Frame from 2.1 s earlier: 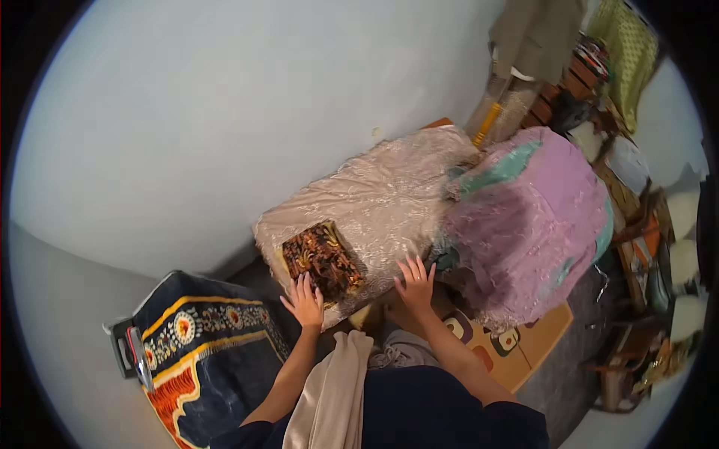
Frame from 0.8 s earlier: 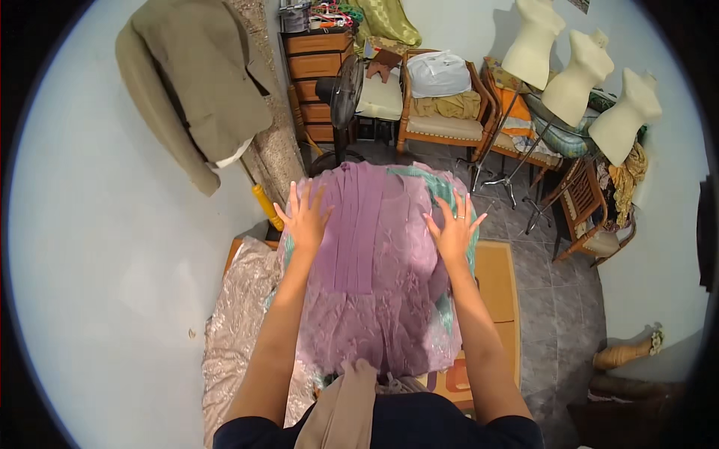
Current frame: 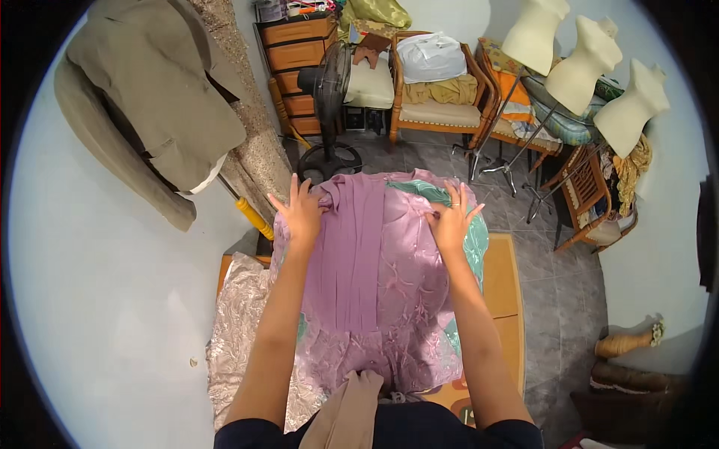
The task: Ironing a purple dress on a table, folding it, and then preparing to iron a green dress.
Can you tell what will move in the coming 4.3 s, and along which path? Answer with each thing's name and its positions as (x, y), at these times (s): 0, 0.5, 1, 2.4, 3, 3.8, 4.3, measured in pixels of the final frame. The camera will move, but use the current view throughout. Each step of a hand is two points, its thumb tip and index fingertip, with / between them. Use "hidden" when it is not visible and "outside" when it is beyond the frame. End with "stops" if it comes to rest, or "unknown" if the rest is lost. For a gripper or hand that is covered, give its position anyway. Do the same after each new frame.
purple embroidered dress: (376, 292) (378, 293) (370, 319) outside hidden outside outside
left hand: (318, 211)/(317, 197) (302, 208)/(302, 203) (229, 289)/(230, 282) unknown
right hand: (424, 217)/(433, 208) (439, 211)/(446, 204) (458, 213)/(459, 201) unknown

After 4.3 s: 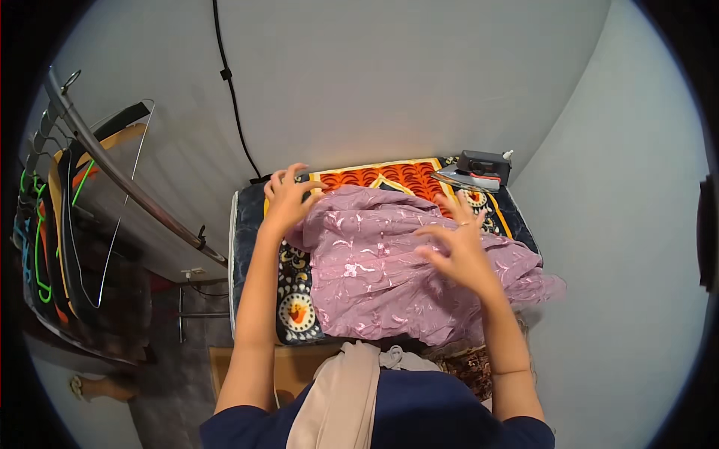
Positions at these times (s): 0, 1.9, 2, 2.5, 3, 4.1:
purple embroidered dress: (404, 267) (373, 241) (372, 233) (388, 226) (382, 229) (383, 243)
left hand: (321, 200)/(322, 189) (304, 250)/(270, 231) (306, 272)/(278, 259) (338, 292)/(325, 273) (286, 289)/(292, 280) (359, 322)/(347, 284)
right hand: (419, 253)/(420, 236) (440, 225)/(443, 218) (460, 196)/(466, 193) (439, 247)/(442, 209) (447, 270)/(434, 260) (454, 310)/(455, 271)

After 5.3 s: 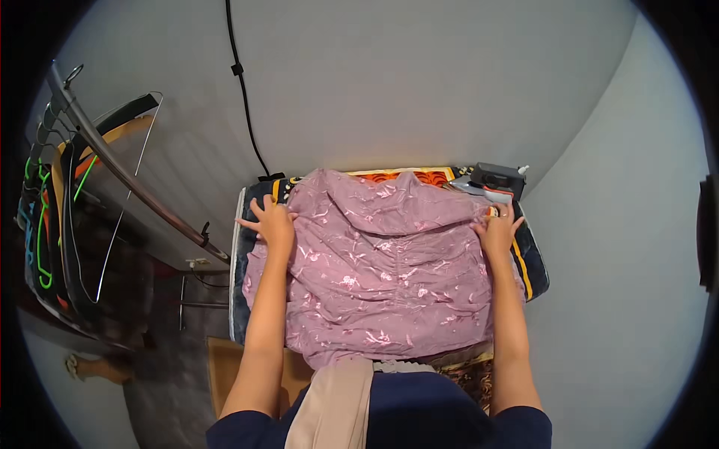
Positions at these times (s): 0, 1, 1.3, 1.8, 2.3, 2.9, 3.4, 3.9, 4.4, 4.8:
purple embroidered dress: (382, 269) (380, 247) (376, 254) (374, 259) stops
gray electric iron: (491, 183) (491, 183) (491, 183) (491, 183) (491, 183) (491, 183) (491, 180) (523, 172) (402, 237) (371, 241)
left hand: (292, 215)/(280, 215) (328, 317)/(322, 305) (316, 335)/(309, 327) (366, 253)/(353, 223) unknown
right hand: (471, 228)/(482, 221) (461, 297)/(462, 290) (478, 288)/(475, 285) (412, 253)/(420, 224) (401, 258)/(409, 229) (493, 177)/(505, 155) (476, 185)/(488, 170) (527, 163)/(544, 158) (402, 233)/(423, 211) (362, 239)/(385, 221)

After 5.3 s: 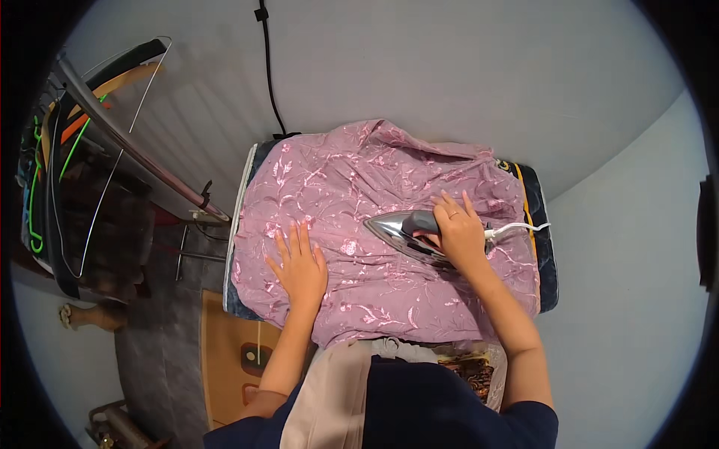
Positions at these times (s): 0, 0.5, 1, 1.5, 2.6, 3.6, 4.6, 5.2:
gray electric iron: (418, 235) (408, 234) (389, 225) (423, 238) (375, 222) (393, 236) (433, 201) (413, 201)
right hand: (418, 232)/(437, 213) (412, 232)/(429, 213) (382, 222)/(405, 197) (420, 235)/(439, 215) (372, 220)/(386, 196) (396, 230)/(413, 212) (433, 189)/(448, 171) (406, 194)/(427, 175)

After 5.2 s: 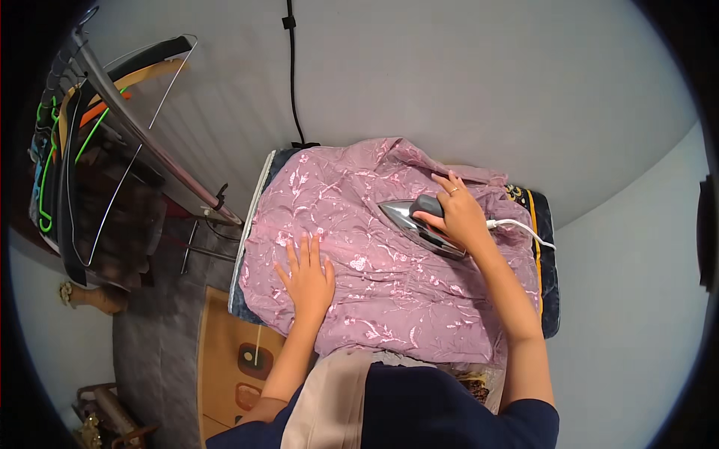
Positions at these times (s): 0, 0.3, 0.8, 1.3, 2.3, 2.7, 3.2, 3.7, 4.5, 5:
gray electric iron: (426, 222) (465, 226) (416, 242) (397, 268) (405, 302) (430, 310) (399, 292) (442, 284) (476, 247) (496, 241)
right hand: (419, 215)/(442, 196) (462, 214)/(481, 201) (413, 240)/(436, 216) (389, 272)/(411, 252) (397, 318)/(418, 291) (419, 331)/(442, 307) (390, 294)/(419, 272) (434, 279)/(461, 259) (471, 231)/(496, 220) (495, 223)/(516, 211)

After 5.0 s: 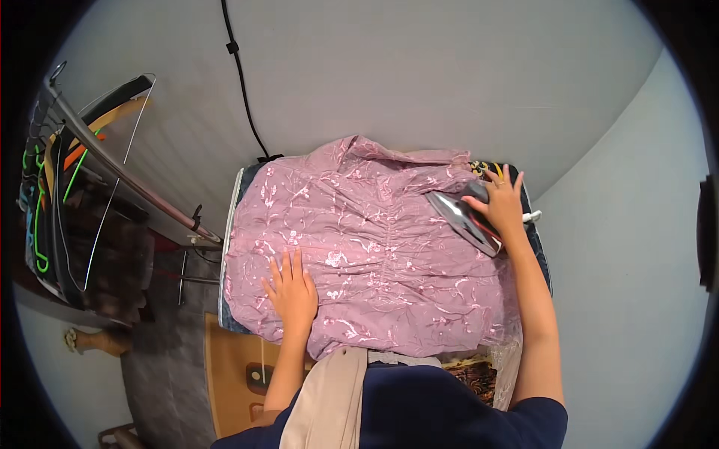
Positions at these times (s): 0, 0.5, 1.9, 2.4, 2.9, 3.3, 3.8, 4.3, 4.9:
gray electric iron: (469, 218) (423, 221) (420, 269) (437, 246) (470, 250) (503, 214) (500, 174) (500, 175) (515, 177)
right hand: (463, 200)/(484, 185) (411, 217)/(433, 195) (411, 271)/(438, 252) (427, 242)/(448, 225) (463, 244)/(486, 231) (503, 208)/(525, 203) (494, 174)/(510, 166) (491, 171)/(502, 153) (452, 202)/(457, 170)

